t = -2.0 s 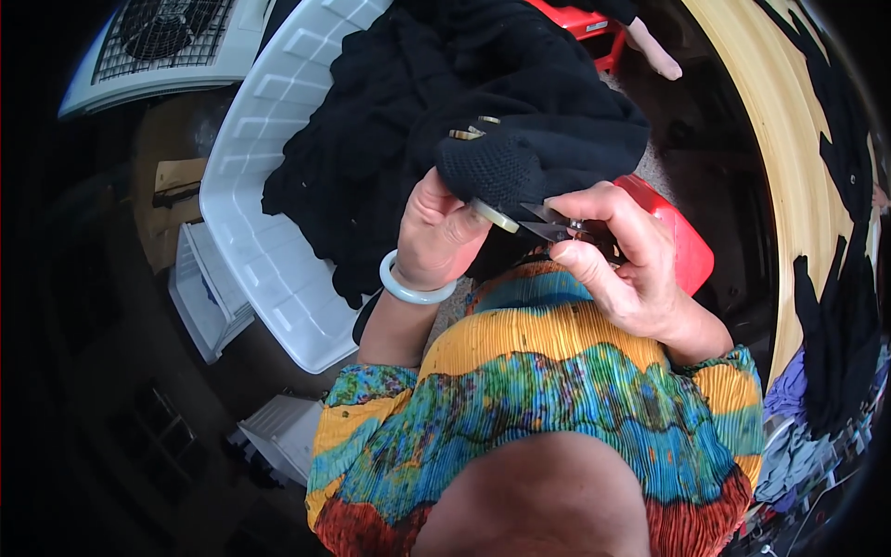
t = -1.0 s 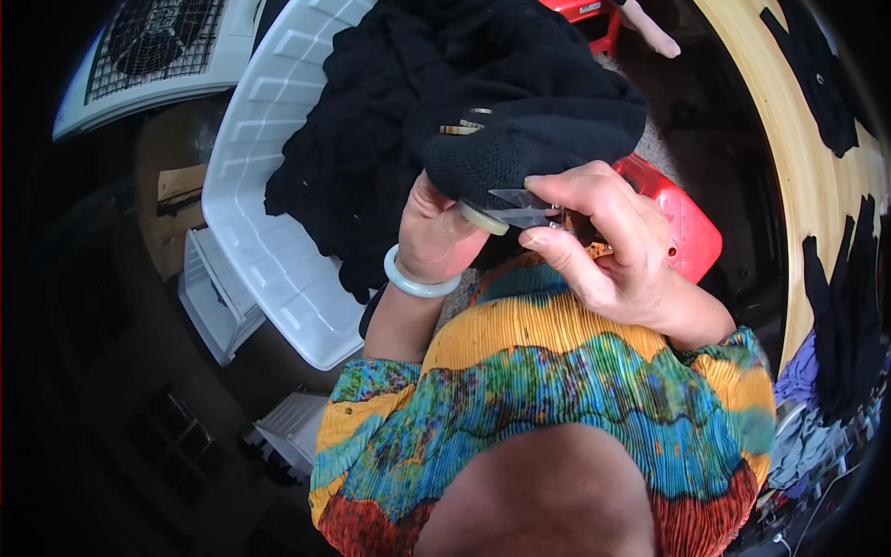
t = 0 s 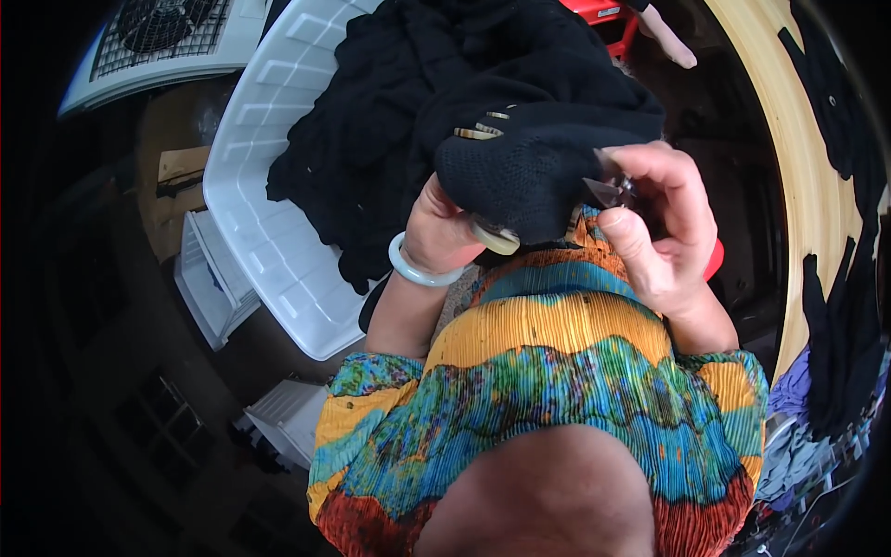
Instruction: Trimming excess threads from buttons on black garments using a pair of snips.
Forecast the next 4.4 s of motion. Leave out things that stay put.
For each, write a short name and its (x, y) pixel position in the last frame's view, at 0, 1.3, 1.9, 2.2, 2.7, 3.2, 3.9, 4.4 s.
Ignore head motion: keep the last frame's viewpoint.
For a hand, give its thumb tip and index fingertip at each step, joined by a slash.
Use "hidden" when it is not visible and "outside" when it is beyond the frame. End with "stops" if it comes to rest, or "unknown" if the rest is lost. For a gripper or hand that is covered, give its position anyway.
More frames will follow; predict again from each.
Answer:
metal thread snips: (613, 188) (640, 122) (590, 206) (644, 170) (589, 245) (585, 227) (570, 216) (659, 148)
black buttoned cardigan: (543, 139) (561, 134) (566, 112) (563, 135) (558, 118) (556, 118) (552, 116) (546, 123)
left hand: (495, 221)/(500, 146) (503, 152)/(544, 132) (513, 166)/(542, 147) (512, 200)/(540, 158) (493, 205)/(492, 143) (500, 227)/(492, 165) (515, 229)/(513, 178) (486, 232)/(494, 134)
right hand: (588, 221)/(608, 157) (584, 149)/(594, 99) (589, 187)/(574, 166) (633, 153)/(627, 125) (577, 275)/(587, 232) (575, 250)/(580, 219) (561, 237)/(575, 204) (659, 168)/(658, 135)

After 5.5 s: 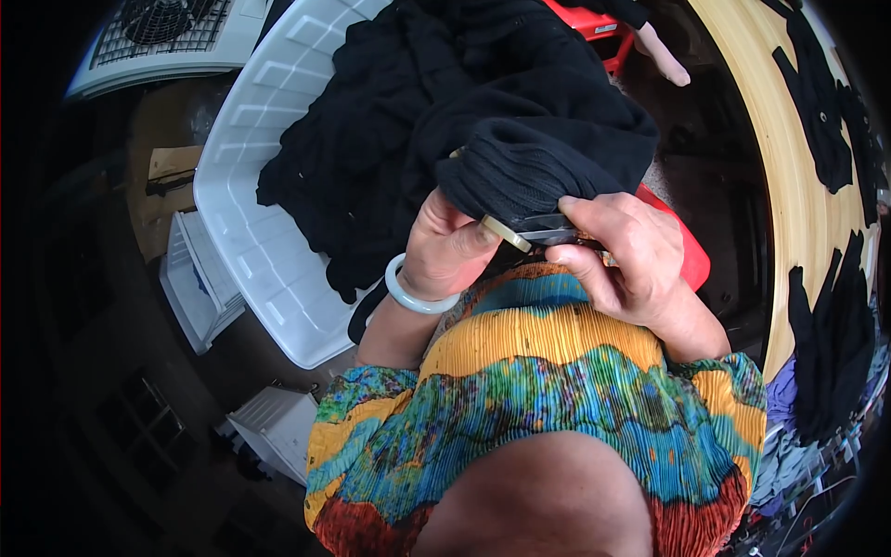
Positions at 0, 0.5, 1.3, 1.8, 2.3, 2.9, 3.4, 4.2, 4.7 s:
metal thread snips: (560, 231) (554, 235) (557, 232) (569, 217) (593, 259) (698, 125) (705, 180) (673, 164) (787, 303)
black buttoned cardigan: (543, 139) (543, 143) (554, 137) (541, 140) (555, 143) (554, 152) (532, 181) (559, 150) (537, 165)
left hand: (487, 242)/(488, 190) (501, 237)/(508, 185) (503, 239)/(517, 194) (489, 232)/(501, 183) (494, 225)/(512, 169) (487, 240)/(515, 179) (457, 258)/(480, 197) (565, 231)/(558, 176) (508, 197)/(495, 176)
right hand: (556, 247)/(574, 209) (547, 254)/(565, 214) (556, 248)/(567, 218) (556, 239)/(568, 198) (575, 248)/(567, 196) (680, 137)/(678, 125) (635, 172)/(638, 173) (633, 158)/(623, 183) (759, 334)/(733, 312)

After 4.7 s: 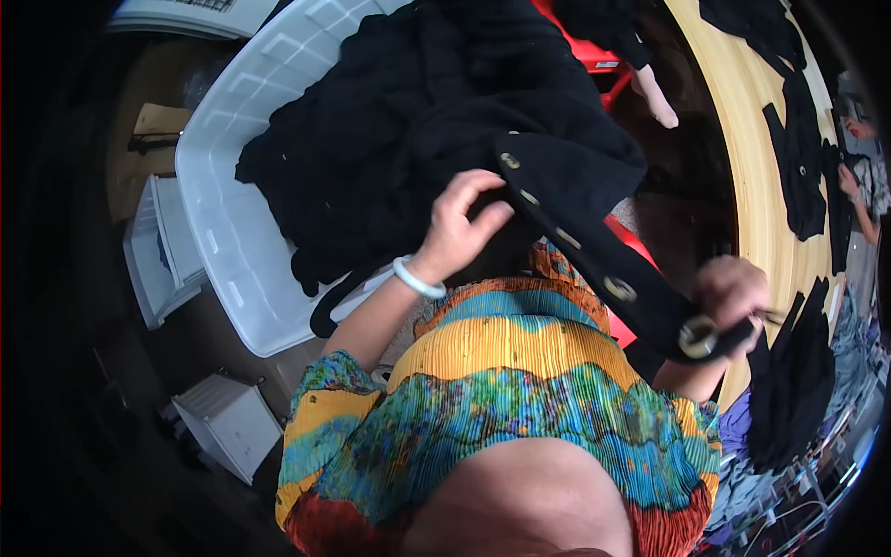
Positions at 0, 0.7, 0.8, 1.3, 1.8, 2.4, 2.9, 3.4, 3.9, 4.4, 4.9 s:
metal thread snips: (759, 315) (620, 216) (600, 205) (542, 225) hidden hidden hidden hidden hidden hidden (711, 83)
black buttoned cardigan: (543, 174) (540, 169) (532, 174) (539, 181) (538, 191) (500, 121) (586, 167) (606, 100) (814, 121) (828, 93) (841, 194)
left hand: (499, 205)/(490, 183) (558, 228)/(565, 214) (570, 272)/(589, 269) (550, 285)/(576, 285) (496, 171)/(450, 139) (362, 134)/(287, 11) (592, 103)/(621, 52) outside unknown
right hand: (733, 340)/(708, 324) (637, 226)/(636, 214) (578, 212)/(586, 186) (532, 247)/(536, 218) (614, 246)/(608, 228) unknown

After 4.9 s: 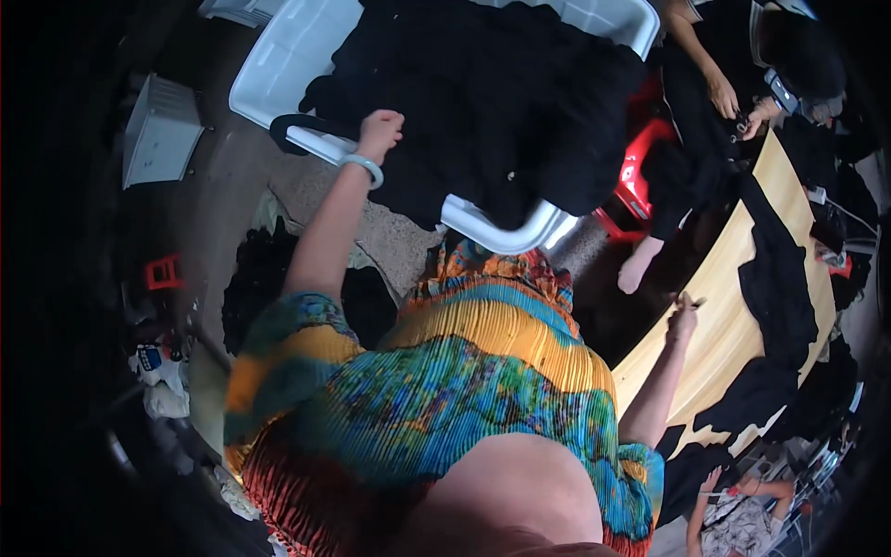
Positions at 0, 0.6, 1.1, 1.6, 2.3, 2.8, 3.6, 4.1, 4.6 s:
metal thread snips: (689, 305) (561, 299) (553, 196) (559, 163) (571, 88) (564, 76) (553, 56) (552, 84) (544, 119)
black buttoned cardigan: (439, 132) (458, 121) (417, 119) (425, 175) (479, 159) (489, 138) (322, 79) (492, 94) (409, 91)
left hand: (402, 114)/(401, 115) (447, 72)/(443, 84) (409, 113)/(417, 116) (480, 249)/(470, 243) (415, 133)/(398, 118) (395, 95)/(398, 87) outside unknown
right hand: (686, 296)/(683, 294) (541, 294)/(546, 293) (529, 191)/(529, 194) (422, 153)/(451, 132) (541, 100)/(552, 96) (667, 70)/(651, 55) (506, 62)/(509, 54) (496, 111)/(525, 55) (514, 126)/(517, 122)

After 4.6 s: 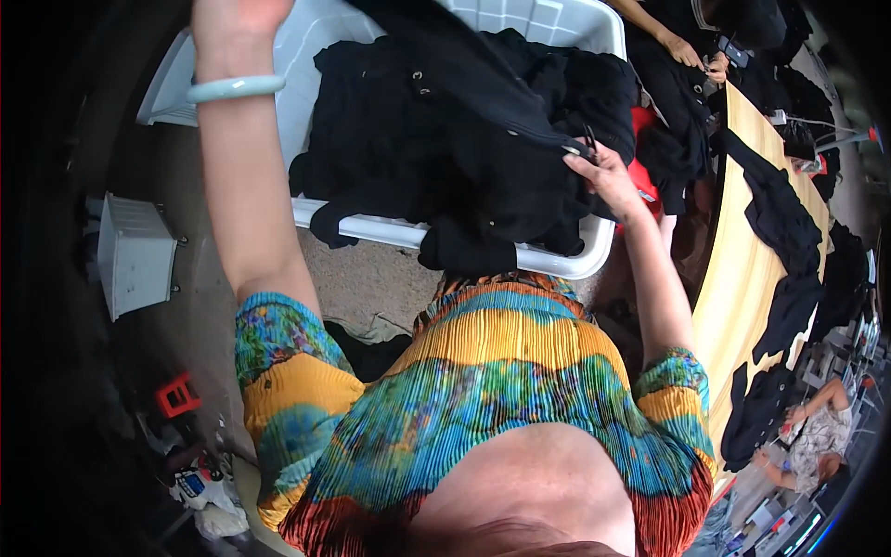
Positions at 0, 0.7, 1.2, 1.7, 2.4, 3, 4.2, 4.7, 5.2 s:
metal thread snips: (592, 145) (718, 156) (751, 183) (721, 183) (667, 209) (711, 191) (681, 223) (660, 216) (665, 224)
black buttoned cardigan: (508, 146) (601, 200) (692, 242) (674, 245) (639, 228) (653, 184) (662, 158) (654, 168) (660, 176)
left hand: outside (619, 174)/(641, 159) (694, 207)/(706, 188) (672, 175)/(683, 179) (644, 175)/(649, 177) (627, 165)/(641, 148) (627, 200)/(643, 163) (611, 206)/(632, 168) (615, 215)/(639, 182)
right hand: (567, 158)/(566, 154) (694, 169)/(688, 182) (731, 190)/(719, 191) (707, 185)/(698, 167) (666, 207)/(673, 199) (691, 185)/(702, 169) (670, 235)/(685, 213) (655, 229)/(679, 206) (658, 239)/(679, 216)

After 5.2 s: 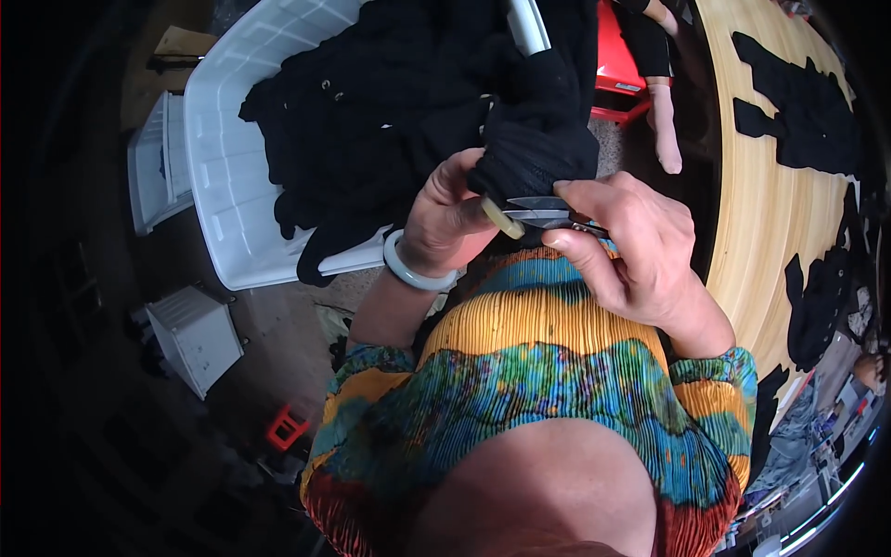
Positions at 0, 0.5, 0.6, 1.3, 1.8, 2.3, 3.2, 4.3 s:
metal thread snips: (554, 214) (569, 190) (585, 166) (624, 54) (597, 55) (574, 153) (612, 201) (568, 205)
black buttoned cardigan: (536, 132) (534, 136) (532, 135) (545, 154) (551, 167) (540, 187) (551, 158) (550, 140)
left hand: (483, 223)/(497, 165) (483, 206)/(491, 153) (481, 200)/(489, 147) (493, 117)/(537, 126) (503, 130)/(542, 135) (514, 131)/(540, 129) (504, 161)/(523, 117) (510, 198)/(518, 127)
right hand: (551, 237)/(575, 194) (563, 204)/(572, 189) (573, 189)/(581, 172) (572, 78)/(584, 44) (554, 70)/(562, 48) (548, 167)/(551, 119) (601, 226)/(610, 179) (557, 223)/(570, 193)

